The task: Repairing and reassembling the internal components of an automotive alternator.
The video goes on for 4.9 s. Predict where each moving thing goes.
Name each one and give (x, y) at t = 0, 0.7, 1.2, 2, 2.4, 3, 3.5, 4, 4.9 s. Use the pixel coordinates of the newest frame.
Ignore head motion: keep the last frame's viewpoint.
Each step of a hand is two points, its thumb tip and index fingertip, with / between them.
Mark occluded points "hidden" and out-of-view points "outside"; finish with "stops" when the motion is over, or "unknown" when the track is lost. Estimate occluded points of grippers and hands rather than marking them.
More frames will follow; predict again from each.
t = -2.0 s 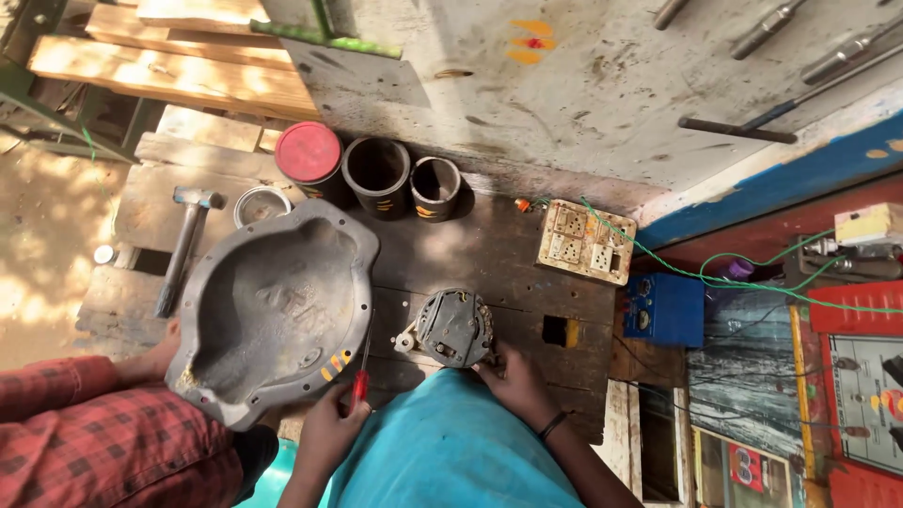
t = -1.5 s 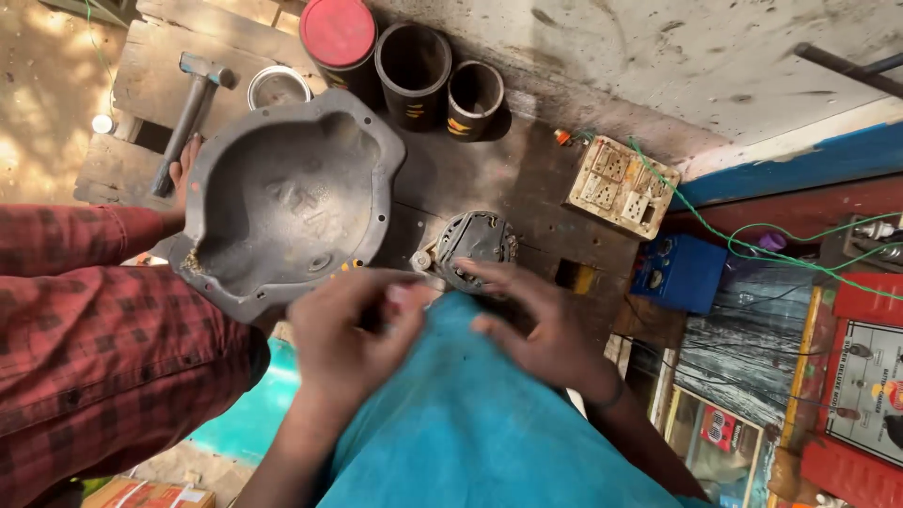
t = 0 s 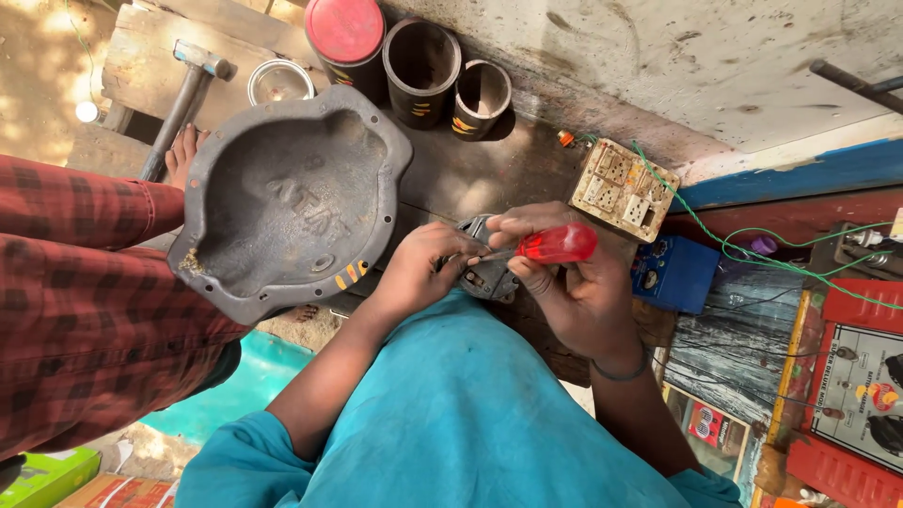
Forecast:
red-handled screwdriver: (536, 248) (542, 294) (561, 283) (592, 265) (567, 284) (581, 277) (553, 262) (539, 253) (536, 273)
alternator body: (487, 265) (524, 237) (512, 247) (498, 261) (486, 261) (491, 265) (492, 270) (502, 305) (502, 305)
gray alternator rear cover: (487, 262) (524, 232) (510, 244) (498, 258) (484, 260) (491, 262) (492, 266) (504, 305) (504, 305)
left hand: (475, 267)/(482, 254) (489, 280)/(495, 207) (473, 270)/(491, 213) (485, 284)/(505, 217) (475, 278)/(501, 226) (485, 280)/(503, 221) (482, 282)/(504, 226) (499, 270)/(520, 247) (500, 283)/(526, 263)
right hand: (511, 261)/(511, 226) (541, 313)/(500, 305) (485, 322)/(472, 342) (642, 257)/(572, 249) (601, 253)/(551, 283) (625, 311)/(574, 259) (607, 286)/(569, 251) (592, 256)/(572, 221) (514, 279)/(525, 264)

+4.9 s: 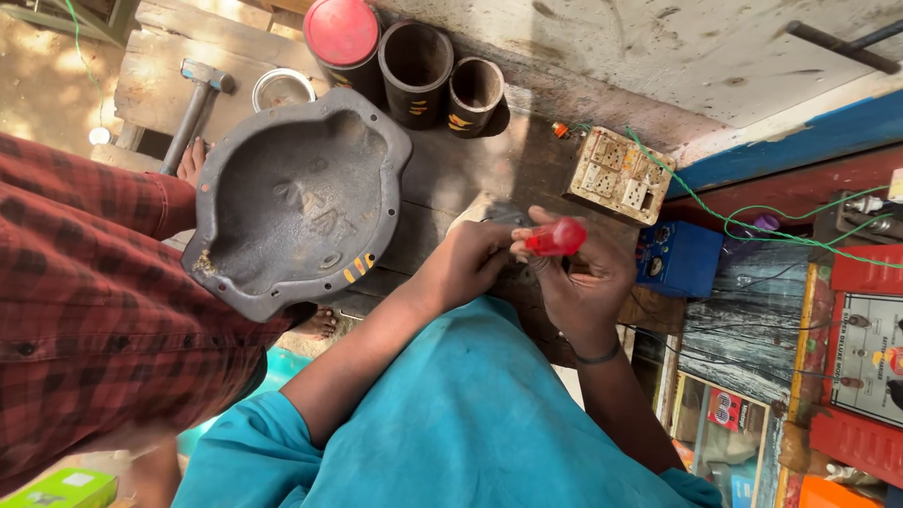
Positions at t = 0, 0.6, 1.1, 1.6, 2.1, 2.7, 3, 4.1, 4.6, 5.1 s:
red-handled screwdriver: (543, 241) (575, 204) (560, 197) (560, 194) (575, 197) (599, 225) (581, 229) (561, 239) (539, 245) (534, 244)
alternator body: (508, 237) (508, 237) (508, 237) (508, 237) (508, 237) (508, 237) (508, 237) (487, 252) stops
gray alternator rear cover: (506, 222) (506, 222) (506, 222) (506, 222) (506, 222) (506, 222) (506, 222) (489, 248) stops
left hand: (509, 257)/(533, 235) (530, 230)/(527, 215) (528, 226)/(525, 211) (527, 227)/(529, 207) (506, 240)/(517, 216) (378, 196)/(368, 191) (386, 209)/(379, 193) (477, 259)/(483, 247) (468, 255)/(484, 248) (476, 256)/(481, 247)
right hand: (521, 246)/(532, 230) (544, 210)/(559, 191) (529, 222)/(537, 187) (532, 221)/(539, 193) (543, 209)/(548, 173) (557, 235)/(565, 208) (542, 235)/(550, 210) (523, 243)/(528, 220) (508, 252)/(515, 235) (506, 252)/(510, 238)

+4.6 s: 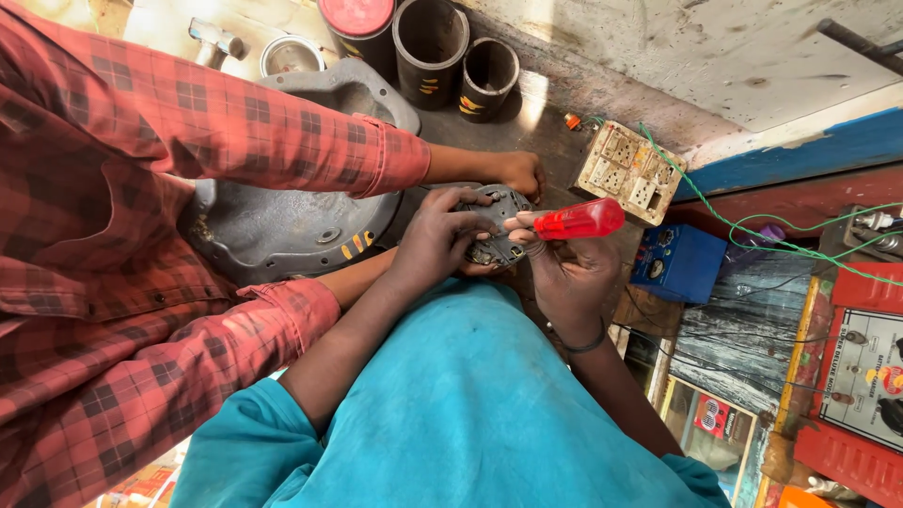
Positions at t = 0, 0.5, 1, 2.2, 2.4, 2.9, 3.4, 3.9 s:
gray alternator rear cover: (497, 224) (498, 224) (551, 227) stops
left hand: (473, 235)/(490, 229) (481, 237)/(487, 228) (537, 229)/(550, 170) (510, 240)/(548, 225) (526, 242)/(547, 226) (524, 230)/(538, 213) (535, 235)/(552, 222) (539, 230)/(530, 203)
right hand: (518, 230)/(526, 214) (516, 230)/(521, 217) (529, 225)/(526, 218) (626, 236)/(578, 224) (686, 247)/(613, 292) (622, 192)/(592, 236) (649, 194)/(610, 245) (501, 224)/(555, 152)

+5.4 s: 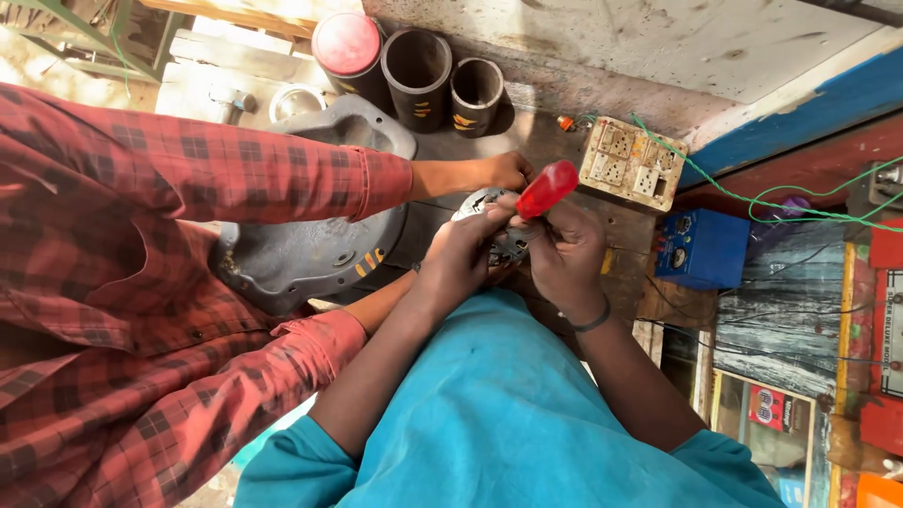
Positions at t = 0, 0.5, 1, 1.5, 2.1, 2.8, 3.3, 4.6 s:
red-handled screwdriver: (533, 202) (536, 209) (525, 218) (521, 214) (540, 214) (616, 216) (548, 257) (526, 228)
alternator body: (495, 230) (495, 230) (495, 230) (495, 230) (495, 230) (495, 230) (495, 230) (467, 239)
gray alternator rear cover: (490, 219) (490, 219) (490, 219) (490, 219) (490, 219) (490, 219) (490, 219) (280, 227)
left hand: (495, 240)/(513, 209) (498, 240)/(502, 217) (496, 250)/(508, 225) (491, 260)/(491, 234) (491, 259)/(493, 235) (349, 232)/(357, 232) (332, 242)/(336, 242) (269, 252)/(277, 242)
right hand: (515, 214)/(513, 203) (502, 221)/(502, 208) (505, 232)/(508, 211) (502, 231)/(508, 212) (523, 227)/(517, 208) (609, 234)/(613, 224) (543, 282)/(549, 262) (499, 262)/(523, 210)

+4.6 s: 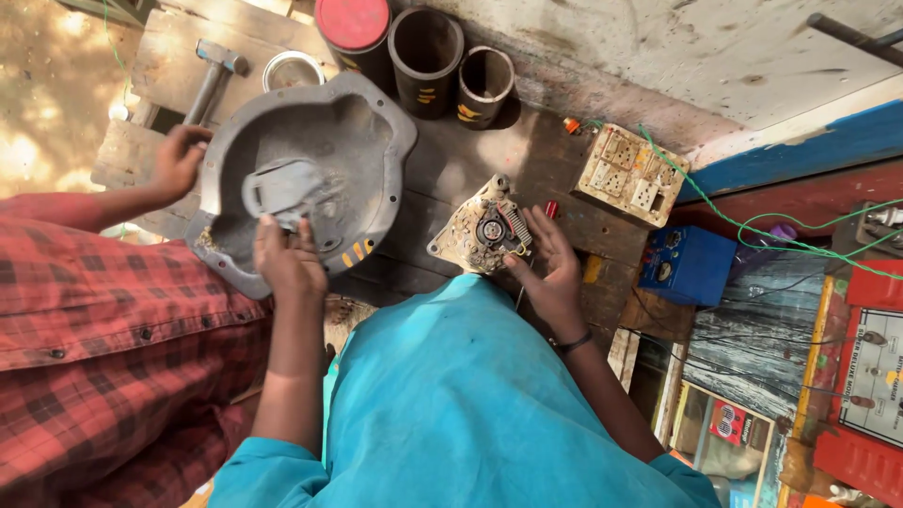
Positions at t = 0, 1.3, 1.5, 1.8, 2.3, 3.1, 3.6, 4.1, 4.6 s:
alternator body: (483, 231) (480, 225) (480, 227) (481, 224) (475, 233) (473, 214) (489, 226) (485, 228) (479, 230)
left hand: (266, 216)/(274, 206) (299, 208)/(259, 204) (410, 219)/(407, 196) (468, 266)/(450, 194) (465, 273)/(452, 204) (457, 240)/(445, 209) (471, 252)/(461, 202) (462, 250)/(457, 209) (458, 253)/(455, 210)
right hand: (507, 258)/(537, 207) (506, 264)/(520, 231) (514, 256)/(523, 224) (532, 235)/(535, 220) (529, 215)/(527, 202) (533, 256)/(529, 262) (513, 262)/(509, 267) (502, 266)/(499, 271) (547, 243)/(543, 242)

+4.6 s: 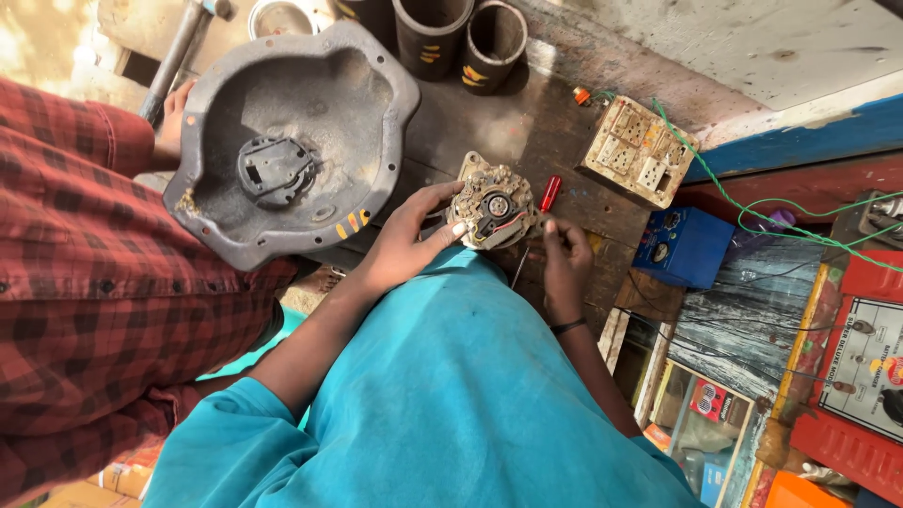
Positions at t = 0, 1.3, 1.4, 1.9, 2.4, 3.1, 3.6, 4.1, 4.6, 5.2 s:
alternator body: (494, 206) (489, 208) (488, 207) (488, 208) (487, 209) (489, 208) (485, 208) (485, 208) (470, 230) (482, 208)
left hand: (461, 230)/(459, 184) (474, 229)/(479, 174) (474, 228)/(479, 173) (474, 227)/(477, 175) (470, 227)/(476, 175) (477, 229)/(480, 174) (469, 227)/(475, 173) (471, 228)/(474, 173) (474, 233)/(475, 175) (448, 223)/(456, 173)
right hand: (550, 224)/(545, 223) (524, 228)/(538, 196) (524, 222)/(534, 197) (514, 225)/(528, 203) (528, 221)/(528, 201) (503, 226)/(511, 218) (492, 230)/(505, 218) (511, 222)/(519, 218) (424, 149)/(427, 110) (513, 249)/(522, 222)

